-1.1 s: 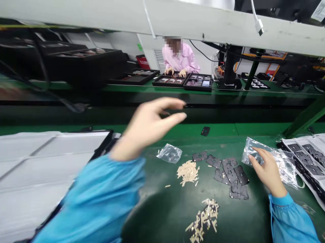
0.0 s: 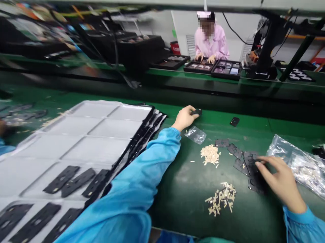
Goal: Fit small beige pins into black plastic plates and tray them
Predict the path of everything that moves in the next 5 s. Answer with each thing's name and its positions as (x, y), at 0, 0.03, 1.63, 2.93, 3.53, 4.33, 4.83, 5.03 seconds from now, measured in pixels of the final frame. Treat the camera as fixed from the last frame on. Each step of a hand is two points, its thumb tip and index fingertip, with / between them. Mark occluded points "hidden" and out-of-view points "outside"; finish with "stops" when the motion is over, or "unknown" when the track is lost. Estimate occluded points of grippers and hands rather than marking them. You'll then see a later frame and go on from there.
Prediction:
black plastic plate: (197, 112) (202, 117) hidden hidden hidden hidden hidden hidden
small beige and gold pin: hidden hidden (231, 184) (219, 166) (219, 169) (216, 172) (216, 170) (215, 163)
left hand: (201, 119)/(200, 115) (206, 123)/(205, 119) (229, 186)/(230, 190) (213, 165)/(219, 167) (210, 162)/(213, 169) (210, 172)/(211, 178) (214, 173)/(217, 176) (211, 168)/(215, 172)
right hand: (256, 165)/(256, 161) (251, 169)/(251, 166) (226, 188)/(233, 183) (222, 167)/(218, 172) (225, 173)/(219, 175) (222, 175)/(218, 179) (222, 172)/(218, 176) (222, 166)/(220, 167)

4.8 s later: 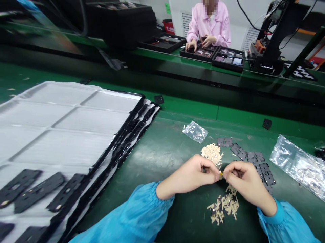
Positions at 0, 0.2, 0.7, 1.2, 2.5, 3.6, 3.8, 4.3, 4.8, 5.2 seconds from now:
black plastic plate: (224, 142) (224, 142) (224, 142) (224, 142) (224, 142) (224, 142) (224, 142) (231, 151) (223, 161) (219, 163)
small beige and gold pin: (221, 174) (219, 166) (218, 173) (218, 177) (220, 167) (225, 178) (229, 177) hidden hidden hidden
left hand: (219, 178)/(223, 181) (215, 172)/(220, 177) (214, 177)/(218, 181) (216, 181)/(218, 186) (216, 171)/(220, 178) (216, 156)/(216, 156) (217, 139)/(214, 135) (223, 149)/(231, 156) (224, 162)/(221, 171) (221, 162)/(222, 159)
right hand: (226, 176)/(222, 180) (227, 170)/(225, 170) (222, 175)/(217, 177) (223, 179)/(218, 184) (224, 169)/(222, 170) (225, 177)/(229, 182) (229, 176)/(233, 182) (251, 158)/(247, 146) (235, 169)/(237, 153) (236, 170)/(237, 175)

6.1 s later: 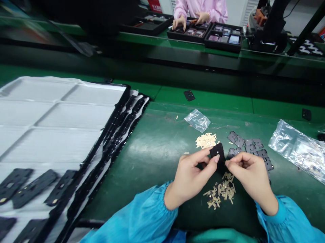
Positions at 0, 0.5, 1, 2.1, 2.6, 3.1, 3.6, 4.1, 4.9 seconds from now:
black plastic plate: (217, 157) (216, 156) (216, 157) (216, 156) (216, 156) (216, 155) (220, 154) (223, 155) (242, 119)
left hand: (216, 158)/(217, 161) (215, 157)/(217, 161) (215, 158)/(215, 166) (216, 156)/(219, 155) (217, 156)/(220, 152) (219, 156)/(220, 154) (223, 159)/(220, 159) (224, 156)/(219, 164) (218, 148)/(217, 144)
right hand: (226, 162)/(229, 169) (227, 165)/(231, 171) (228, 165)/(230, 172) (224, 165)/(227, 169) (224, 164)/(228, 169) (224, 164)/(227, 167) (223, 164)/(225, 170) (226, 165)/(223, 171) (239, 127)/(238, 137)

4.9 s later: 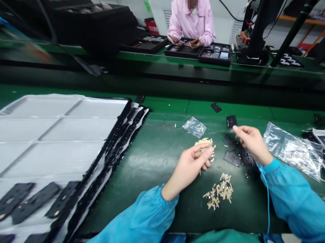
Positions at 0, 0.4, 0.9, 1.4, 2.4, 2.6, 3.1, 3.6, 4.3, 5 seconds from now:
black plastic plate: (232, 122) (274, 109) stops
small beige and gold pin: hidden hidden hidden (219, 170) hidden hidden (215, 165) (218, 163) (219, 168) (220, 171)
left hand: (214, 151)/(213, 148) (224, 194)/(225, 188) (222, 187)/(222, 186) (214, 173)/(218, 177) unknown
right hand: (231, 130)/(232, 139) (226, 176)/(226, 175) (225, 175)/(225, 176) (219, 173)/(220, 176) unknown

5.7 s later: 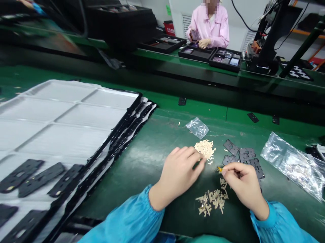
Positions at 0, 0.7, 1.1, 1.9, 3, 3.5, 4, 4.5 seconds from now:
black plastic plate: (230, 161) (230, 161) (230, 161) (234, 166) (216, 158) (217, 159) stops
small beige and gold pin: (220, 169) (220, 171) (227, 167) (241, 141) hidden hidden hidden hidden
left hand: (206, 160)/(204, 163) (218, 172)/(225, 177) (225, 166)/(231, 169) (228, 173)/(231, 170) (217, 162)/(218, 142) (216, 165)/(220, 145) stops
right hand: (224, 173)/(220, 178) (223, 172)/(222, 171) (230, 168)/(228, 171) (240, 154)/(241, 143) (229, 166)/(230, 172) (227, 166)/(229, 174) (228, 170)/(228, 172) (228, 171)/(229, 174)

